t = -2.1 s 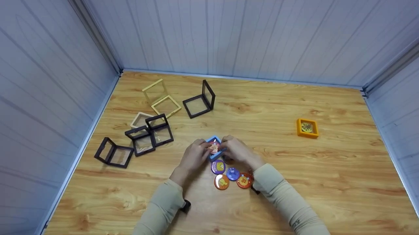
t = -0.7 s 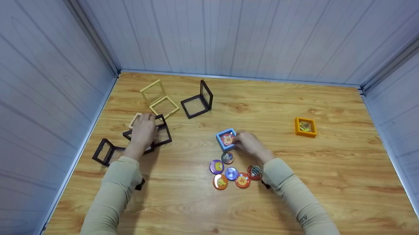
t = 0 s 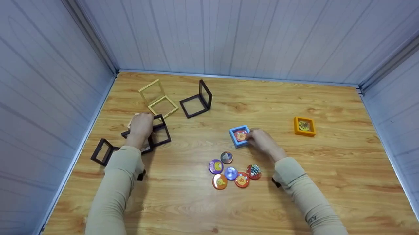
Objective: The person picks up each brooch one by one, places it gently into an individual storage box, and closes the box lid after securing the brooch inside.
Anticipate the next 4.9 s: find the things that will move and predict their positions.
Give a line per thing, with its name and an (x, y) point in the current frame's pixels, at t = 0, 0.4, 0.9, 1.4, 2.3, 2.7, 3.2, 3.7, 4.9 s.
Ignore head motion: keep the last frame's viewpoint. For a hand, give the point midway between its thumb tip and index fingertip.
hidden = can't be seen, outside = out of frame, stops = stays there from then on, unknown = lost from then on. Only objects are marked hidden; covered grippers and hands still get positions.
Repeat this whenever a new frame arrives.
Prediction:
light blue display box with red brooch: (240, 136) (247, 135) (255, 134) (262, 133) (273, 130) (276, 128) (280, 126) stops
small black display box: (160, 132) (162, 132) (169, 131) (177, 137) (192, 143) (196, 146) (200, 149) (203, 150) (203, 151)
left hand: (148, 120) (150, 119) (157, 119) (167, 125) (182, 131) (186, 133) (190, 136) (193, 138) (194, 138)
right hand: (243, 140) (250, 139) (257, 138) (265, 138) (276, 135) (279, 133) (283, 130) (285, 128) (250, 137)

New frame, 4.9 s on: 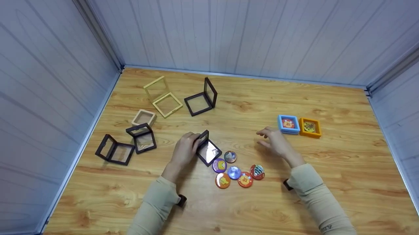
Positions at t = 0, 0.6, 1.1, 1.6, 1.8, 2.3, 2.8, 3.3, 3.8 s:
dark gray round brooch: (230, 157) (230, 157) (230, 157) (229, 157) (229, 157) (229, 155) (225, 153) (215, 153) (209, 152)
right hand: (255, 136) (237, 148) (229, 153) (225, 156) (225, 156) (225, 156) (223, 154) (212, 153) (207, 152)

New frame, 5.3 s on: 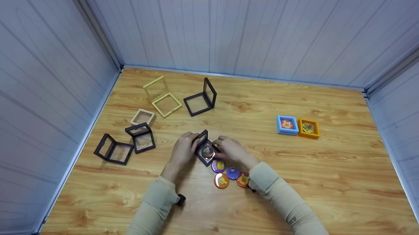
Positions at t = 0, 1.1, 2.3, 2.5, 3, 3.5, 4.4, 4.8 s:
small black display box: (206, 149) (208, 150) (207, 150) (207, 150) (207, 150) (209, 150) (210, 150) (219, 145)
dark gray round brooch: (208, 152) (208, 152) (208, 152) (208, 152) (208, 152) (208, 151) (210, 150) (219, 145)
left hand: (198, 136) (202, 140) (212, 157) (212, 158) (211, 158) (209, 150) (202, 109) (204, 94)
right hand: (210, 149) (216, 152) (216, 152) (216, 152) (217, 151) (214, 151) (216, 152) (226, 149)

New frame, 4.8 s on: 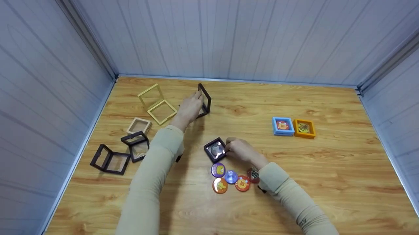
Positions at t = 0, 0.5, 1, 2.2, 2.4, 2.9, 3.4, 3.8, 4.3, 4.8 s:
small black display box: (216, 150) (229, 145) (236, 143) (253, 131) (255, 130) (257, 126) (260, 124) stops
large black display box: (200, 104) (198, 105) (194, 106) (201, 138) (201, 141) (198, 150) (198, 157) stops
dark gray round brooch: (216, 150) (230, 145) (237, 143) (254, 131) (256, 130) (258, 126) stops
left hand: (198, 99) (206, 96) (204, 101) (199, 116) (197, 119) (196, 129) (195, 134) (195, 136) (188, 142) (185, 143)
right hand: (223, 153) (236, 148) (243, 146) (259, 135) (260, 134) (262, 130) (263, 129) (262, 128) (254, 145) (256, 167)

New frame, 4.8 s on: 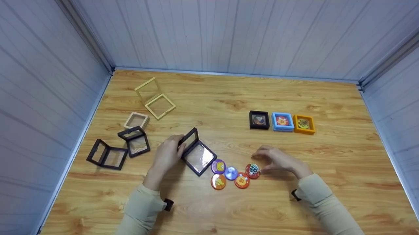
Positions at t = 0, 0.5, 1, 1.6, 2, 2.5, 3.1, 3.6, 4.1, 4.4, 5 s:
red brooch with striped picture: (253, 171) (253, 171) (253, 171) (253, 174) (253, 174) (252, 173) (237, 164) (219, 157) (208, 156) (204, 156) (198, 157)
right hand: (254, 162) (250, 169) (249, 170) (249, 170) (248, 175) (247, 174) (232, 164) (214, 157) (203, 155) (198, 155) (193, 157)

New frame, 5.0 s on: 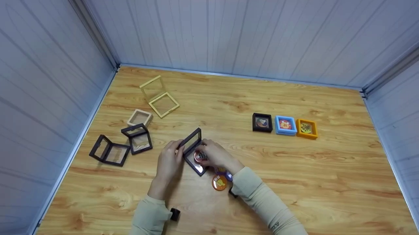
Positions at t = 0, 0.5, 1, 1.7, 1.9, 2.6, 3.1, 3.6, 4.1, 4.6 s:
left hand: (181, 142) (182, 143) (182, 143) (182, 144) (184, 145) (193, 155) (199, 165) (200, 171) (199, 171) (181, 155)
right hand: (195, 156) (194, 157) (198, 153) (213, 152) (213, 153) (213, 154) (215, 155) (213, 154) (214, 153) (208, 158)

